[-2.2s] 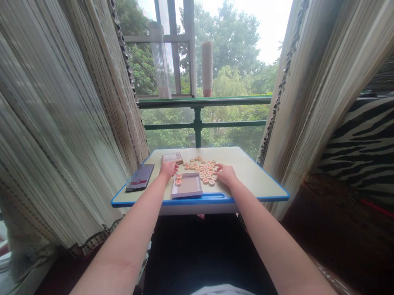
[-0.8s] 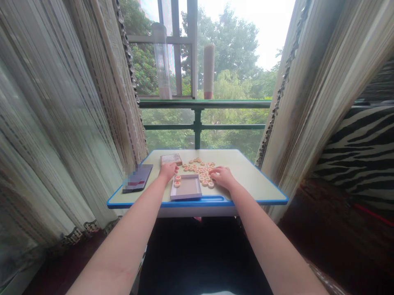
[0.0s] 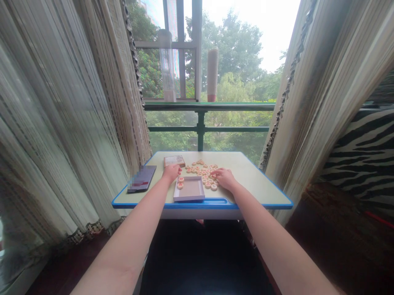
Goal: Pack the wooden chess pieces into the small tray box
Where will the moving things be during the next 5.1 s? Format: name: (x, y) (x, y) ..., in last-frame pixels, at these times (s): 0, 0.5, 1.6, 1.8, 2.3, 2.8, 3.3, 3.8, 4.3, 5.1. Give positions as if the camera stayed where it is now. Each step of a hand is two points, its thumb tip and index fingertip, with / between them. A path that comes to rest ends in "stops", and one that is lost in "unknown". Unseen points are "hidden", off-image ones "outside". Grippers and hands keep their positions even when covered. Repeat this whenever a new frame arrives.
round wooden chess piece: hidden (213, 176) (194, 169) (194, 170) (194, 171) (193, 171) (193, 172) (193, 174) (181, 180) (180, 179)
left hand: (179, 167)/(181, 171) (181, 166)/(183, 171) (192, 170)/(192, 166) (193, 174)/(193, 169) (193, 175)/(195, 171) (193, 175)/(193, 171) (192, 174)/(193, 170) (181, 162)/(184, 164) (180, 171)/(183, 175) (180, 173)/(183, 176)
right hand: (216, 174)/(211, 174) (213, 176)/(213, 176) (197, 171)/(198, 172) (195, 172)/(198, 172) (193, 174)/(195, 174) (193, 175)/(194, 172) (193, 176)/(194, 173) (192, 176)/(194, 174) (179, 185)/(183, 181) (180, 185)/(181, 183)

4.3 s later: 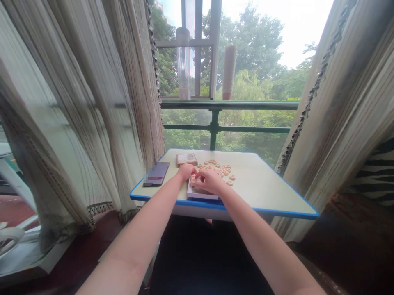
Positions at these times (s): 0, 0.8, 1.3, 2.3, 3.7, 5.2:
left hand: (192, 169)/(196, 173) (193, 171)/(196, 175) (192, 172)/(196, 175) (192, 171)/(195, 175) (193, 172)/(197, 175) (194, 165)/(198, 161)
right hand: (192, 183)/(196, 179) (193, 183)/(194, 181) (193, 183)/(194, 182) (198, 183)/(194, 180) (206, 171)/(203, 171) (202, 169)/(202, 169)

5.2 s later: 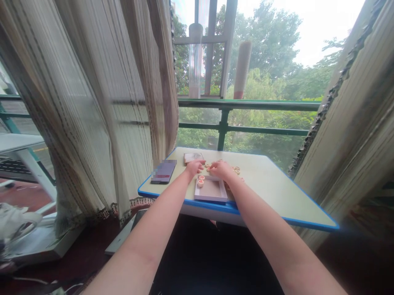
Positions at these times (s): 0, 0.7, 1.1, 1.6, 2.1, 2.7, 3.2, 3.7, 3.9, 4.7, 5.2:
round wooden chess piece: (208, 169) (207, 166) (209, 167) (206, 164) (209, 165) (201, 179) (199, 179) (203, 189) (203, 190) (203, 188) (202, 185)
left hand: (201, 165)/(206, 161) (210, 169)/(209, 165) (208, 166)/(206, 163) (207, 166)/(207, 163) (204, 171)/(202, 168) (201, 182)/(201, 177) (200, 180)/(200, 175) (196, 179)/(197, 177) (197, 180)/(198, 179) (197, 183)/(198, 181) (200, 183)/(196, 179)
right hand: (209, 170)/(210, 170) (207, 166)/(208, 166) (212, 169)/(209, 167) (206, 166)/(206, 165) (211, 166)/(208, 165) (204, 180)/(200, 176) (200, 181)/(199, 179) (207, 194)/(207, 191) (207, 194)/(208, 192) (204, 192)/(209, 189) (204, 186)/(208, 183)

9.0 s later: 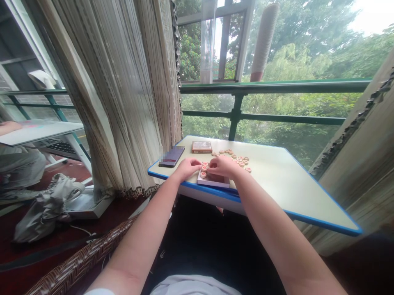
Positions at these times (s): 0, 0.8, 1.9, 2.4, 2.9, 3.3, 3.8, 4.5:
round wooden chess piece: hidden hidden hidden hidden (230, 164) (228, 161) (219, 158) (214, 172)
left hand: (203, 166)/(202, 165) (199, 167)/(202, 164) (207, 156)/(208, 157) (215, 152)/(215, 158) (211, 148)/(214, 157) (212, 148)/(213, 157) (215, 154)/(213, 159) (213, 156)/(212, 161)
right hand: (206, 170)/(211, 170) (208, 174)/(212, 174) (231, 146)/(228, 148) (231, 162)/(232, 163) (227, 163)/(230, 165) (228, 161)/(230, 160) (222, 158)/(220, 155) (218, 176)/(214, 174)

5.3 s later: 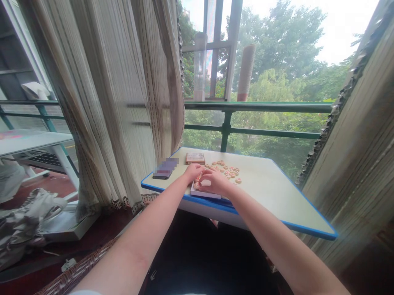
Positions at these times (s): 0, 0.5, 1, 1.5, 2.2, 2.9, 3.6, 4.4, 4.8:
left hand: (205, 168)/(203, 173) (207, 167)/(204, 172) (205, 167)/(203, 172) (204, 163)/(203, 171) (202, 160)/(204, 171) (203, 160)/(205, 171) (205, 161)/(210, 167) stops
right hand: (200, 188)/(200, 186) (199, 187)/(200, 184) (199, 186)/(199, 186) (198, 185)/(198, 185) (201, 185)/(201, 185) (213, 169)/(215, 172) (227, 175)/(224, 172) (226, 175)/(222, 173) (224, 174)/(222, 175)

